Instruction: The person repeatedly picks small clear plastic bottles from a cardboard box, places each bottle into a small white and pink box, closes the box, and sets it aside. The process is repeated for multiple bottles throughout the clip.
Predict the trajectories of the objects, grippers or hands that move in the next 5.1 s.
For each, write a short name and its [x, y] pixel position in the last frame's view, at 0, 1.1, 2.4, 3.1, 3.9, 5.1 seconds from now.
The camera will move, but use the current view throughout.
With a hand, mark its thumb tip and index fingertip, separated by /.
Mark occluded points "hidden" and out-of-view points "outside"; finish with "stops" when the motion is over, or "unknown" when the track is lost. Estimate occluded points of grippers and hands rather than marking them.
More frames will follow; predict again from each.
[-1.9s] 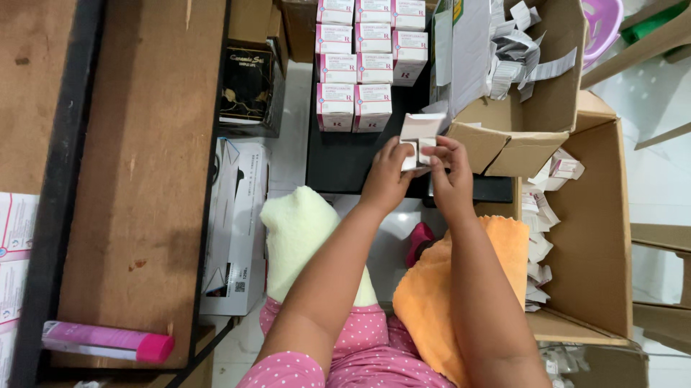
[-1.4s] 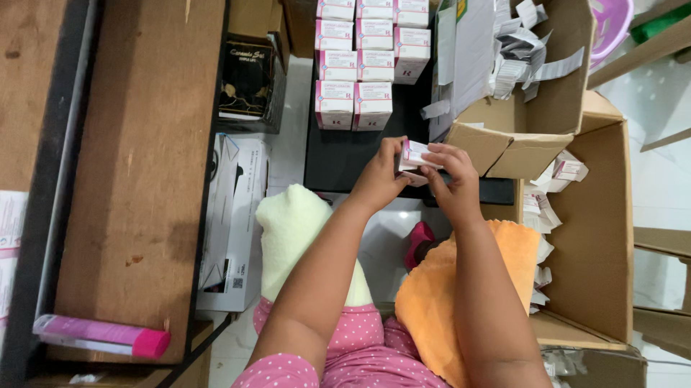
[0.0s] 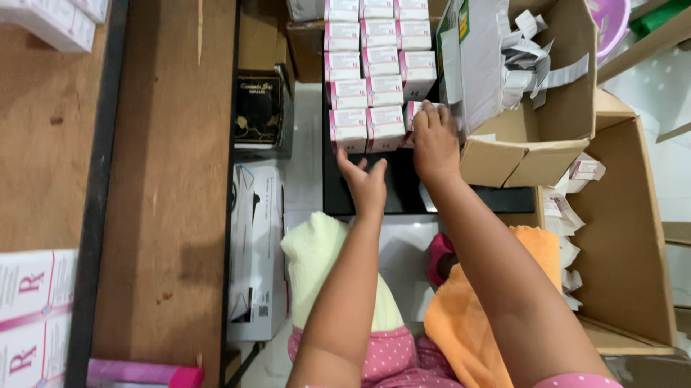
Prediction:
small white and pink box: [417, 119] [425, 103] stops
small clear plastic bottle: hidden hidden hidden hidden [661, 351] [655, 306]
left hand: [384, 162]/[343, 149] [572, 268]/[591, 244] [567, 336]/[567, 325] [560, 334]/[559, 322] [648, 362]/[677, 323] [681, 332]/[642, 278]
right hand: [420, 131]/[420, 118] [611, 338]/[614, 332] [512, 337]/[528, 333] [511, 331]/[523, 333] [638, 357]/[652, 350] [677, 259]/outside

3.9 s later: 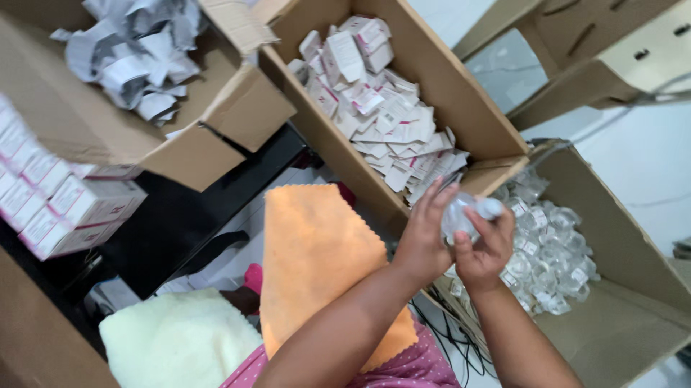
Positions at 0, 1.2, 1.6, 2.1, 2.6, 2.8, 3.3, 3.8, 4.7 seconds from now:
small clear plastic bottle: [466, 217] [397, 207] [188, 259] [142, 254] [125, 280] stops
small white and pink box: hidden [467, 59] [121, 29] [191, 237] [194, 249] [198, 263] [162, 301] [178, 298] [183, 277]
left hand: [462, 234]/[450, 188] [430, 216]/[374, 184] [219, 250]/[172, 252] [170, 244]/[127, 255] [173, 282]/[129, 277] [179, 294]/[174, 255] [169, 317]/[149, 278] [165, 342]/[160, 275] [173, 302]/[166, 269]
right hand: [460, 231]/[469, 213] [463, 83]/[478, 59] [249, 77]/[260, 18] [185, 209]/[181, 202] [194, 201]/[189, 189] [196, 210]/[192, 195] [199, 345]/[148, 300] [209, 317]/[175, 279] [207, 314]/[191, 254]

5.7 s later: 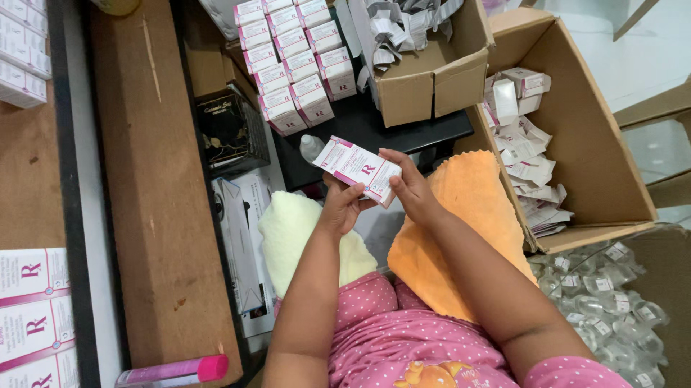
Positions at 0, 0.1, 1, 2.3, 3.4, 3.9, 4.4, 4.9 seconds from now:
small white and pink box: [360, 170] [360, 169] [368, 171] [389, 170] [369, 157] [342, 125] [340, 116] [340, 116]
left hand: [360, 184]/[354, 160] [361, 185]/[356, 162] [386, 192]/[357, 164] [401, 202]/[368, 160] [400, 189]/[340, 149] [383, 168]/[337, 136] [367, 157]/[327, 139] [357, 159]/[326, 145]
right hand: [394, 178]/[385, 153] [393, 178]/[385, 152] [387, 192]/[386, 154] [403, 163]/[388, 140] [376, 153]/[377, 144] [348, 114]/[349, 106] [406, 61]/[411, 48] [401, 40]/[399, 37]

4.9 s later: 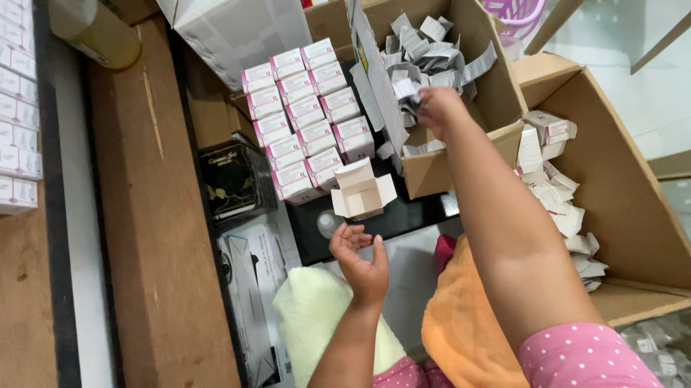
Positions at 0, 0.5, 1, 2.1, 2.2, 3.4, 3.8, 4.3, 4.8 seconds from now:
small clear plastic bottle: [329, 224] [329, 224] [329, 211] [392, 274] [391, 271] [373, 259] [370, 251] [393, 240] [402, 240]
folded white paper leaflet: [408, 92] [495, 135] [430, 239] [419, 269] [417, 267] [371, 271] [368, 263] [390, 250] [396, 249]
left hand: [380, 239]/[346, 225] [354, 244]/[327, 238] [350, 217]/[311, 207] [391, 295]/[383, 258] [386, 292]/[381, 256] [391, 269]/[354, 264] [379, 259]/[355, 256] [366, 275]/[372, 245] [362, 256]/[345, 239]
right hand: [420, 96]/[416, 91] [557, 132]/[572, 130] [429, 208]/[438, 187] [404, 257]/[388, 247] [400, 257]/[389, 240] [398, 265]/[387, 245] [379, 285]/[392, 238] [383, 271]/[412, 226] [393, 265]/[397, 233]

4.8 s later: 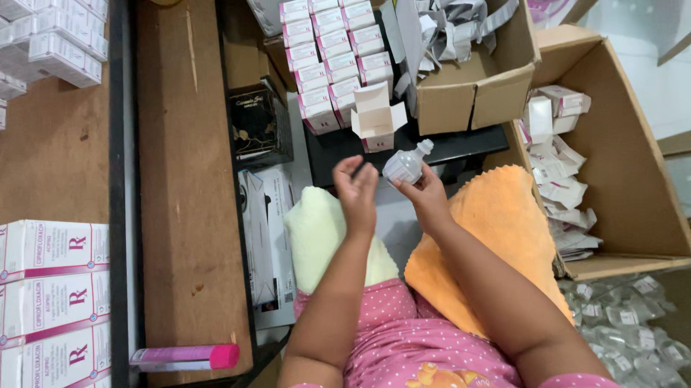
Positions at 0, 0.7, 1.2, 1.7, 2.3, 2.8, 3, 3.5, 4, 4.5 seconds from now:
small clear plastic bottle: [406, 164] [432, 136] [378, 118] [382, 126] [381, 126] [381, 126] [383, 127] [382, 133] [384, 132] hidden
folded white paper leaflet: [399, 170] [423, 142] [383, 128] [384, 135] hidden hidden hidden hidden hidden hidden
left hand: [369, 171]/[356, 159] [363, 129]/[354, 131] [364, 143]/[366, 144] [363, 145]/[361, 148] [374, 142]/[366, 131] [371, 142]/[358, 119] [372, 142]/[358, 120] [371, 142]/[369, 133] [389, 152]/[369, 134] [381, 153]/[375, 131]
right hand: [396, 181]/[402, 158] [418, 158]/[432, 132] [376, 136]/[387, 103] [381, 146]/[394, 115] [379, 143]/[392, 108] [377, 142]/[396, 118] [378, 142]/[397, 116] [379, 145]/[386, 119] [412, 115]/[410, 108] [396, 131]/[402, 89]

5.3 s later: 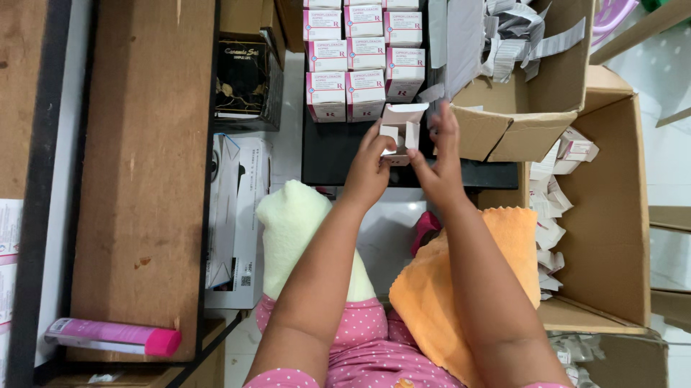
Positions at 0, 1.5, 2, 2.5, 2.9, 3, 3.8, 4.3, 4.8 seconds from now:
small white and pink box: [401, 136] [403, 118] [407, 112] [408, 99] [398, 100] [398, 100] hidden hidden hidden
left hand: [384, 162]/[392, 149] [397, 161]/[378, 129] [370, 151]/[375, 102] [374, 155]/[375, 107] [382, 162]/[381, 124] [383, 166]/[383, 129] [612, 346]/[628, 335] [517, 288]/[520, 279] [507, 292]/[510, 284]
right hand: [412, 150]/[444, 107] [405, 135]/[408, 128] [409, 130]/[403, 106] [404, 120]/[401, 103] [418, 165]/[430, 137] [436, 169]/[446, 148] [549, 356]/[559, 358] [443, 307]/[456, 308] [443, 276]/[449, 280]

